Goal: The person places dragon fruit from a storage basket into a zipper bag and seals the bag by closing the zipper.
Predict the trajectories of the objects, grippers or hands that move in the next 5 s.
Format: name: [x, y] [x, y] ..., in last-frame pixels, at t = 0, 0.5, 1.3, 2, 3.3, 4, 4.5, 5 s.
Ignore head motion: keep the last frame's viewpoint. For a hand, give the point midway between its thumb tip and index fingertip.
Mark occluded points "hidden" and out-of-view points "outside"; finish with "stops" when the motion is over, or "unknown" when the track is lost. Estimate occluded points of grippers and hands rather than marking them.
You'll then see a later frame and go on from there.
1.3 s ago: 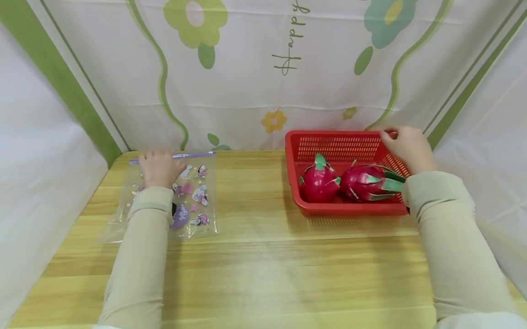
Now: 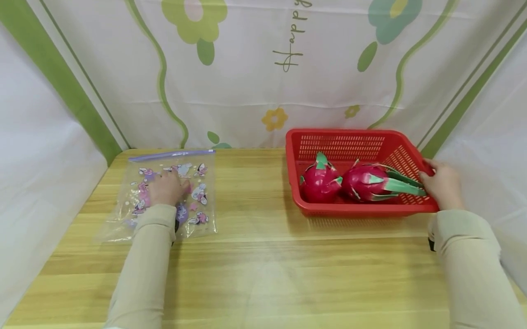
left hand: [179, 176] [181, 176] [186, 181] [189, 183] [177, 185] [178, 186] [182, 187] [183, 180]

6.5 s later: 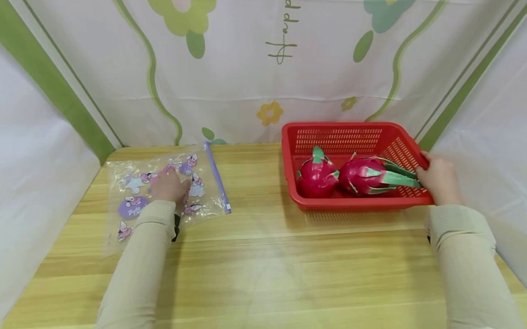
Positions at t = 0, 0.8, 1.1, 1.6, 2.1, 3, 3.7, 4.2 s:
clear zipper bag with cartoon print: [162, 189] [166, 185] [166, 184] [171, 183] [177, 180] stops
left hand: [179, 180] [184, 183] [187, 182] [191, 181] [199, 178] [230, 176] [234, 183] [230, 185]

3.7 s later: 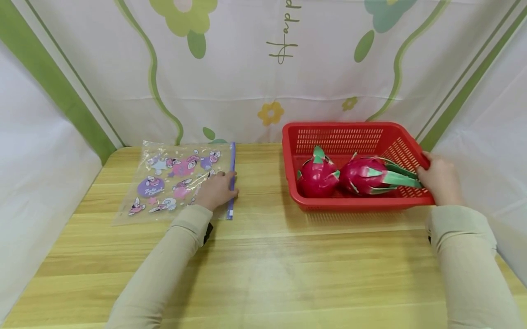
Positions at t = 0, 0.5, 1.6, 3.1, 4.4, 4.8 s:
clear zipper bag with cartoon print: [179, 180] [180, 179] [175, 174] [175, 172] [181, 165] [185, 164]
left hand: [235, 182] [231, 184] [217, 177] [214, 167] [217, 160] [218, 160]

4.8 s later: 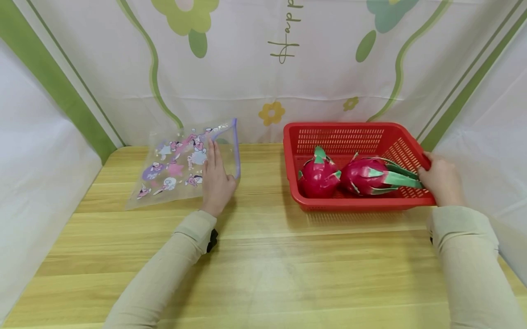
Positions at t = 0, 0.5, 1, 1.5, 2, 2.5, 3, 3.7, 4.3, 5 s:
left hand: [219, 159] [221, 162] [226, 166] [227, 169] [228, 169] [228, 169] [227, 168] [227, 168] [227, 168] [222, 168]
right hand: [427, 158] [427, 158] [426, 156] [425, 156] [384, 154] [375, 169] [378, 175] [377, 171] [377, 163] [379, 161]

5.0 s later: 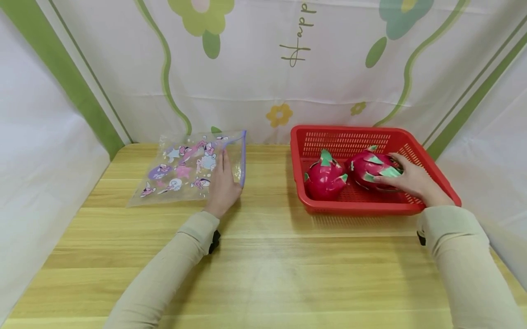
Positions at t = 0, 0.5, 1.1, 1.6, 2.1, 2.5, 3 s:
dragon fruit with long green leaves: [375, 171] [378, 170] [386, 159] [388, 149] [380, 138] [365, 132] [349, 127]
right hand: [385, 165] [391, 164] [399, 155] [402, 147] [391, 136] [377, 131] [360, 126]

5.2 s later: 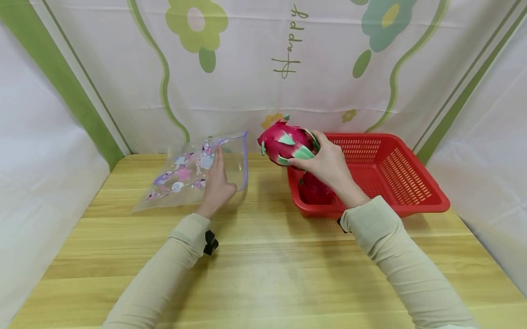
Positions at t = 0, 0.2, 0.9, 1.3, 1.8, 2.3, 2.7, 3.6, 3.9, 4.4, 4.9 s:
clear zipper bag with cartoon print: [196, 171] [199, 170] [208, 169] [211, 168] [216, 168] [218, 168] [216, 166] [220, 171] [221, 174] stops
dragon fruit with long green leaves: [288, 145] [288, 146] [284, 150] [279, 152] [274, 156] [270, 159] [264, 164] [260, 172] [257, 176] [255, 180] [254, 180]
left hand: [223, 167] [226, 168] [236, 168] [239, 169] [247, 167] [248, 163] [246, 161] [246, 165] stops
right hand: [299, 145] [299, 146] [296, 149] [289, 151] [282, 155] [278, 159] [273, 163] [265, 170] [263, 174] [267, 177] [274, 179]

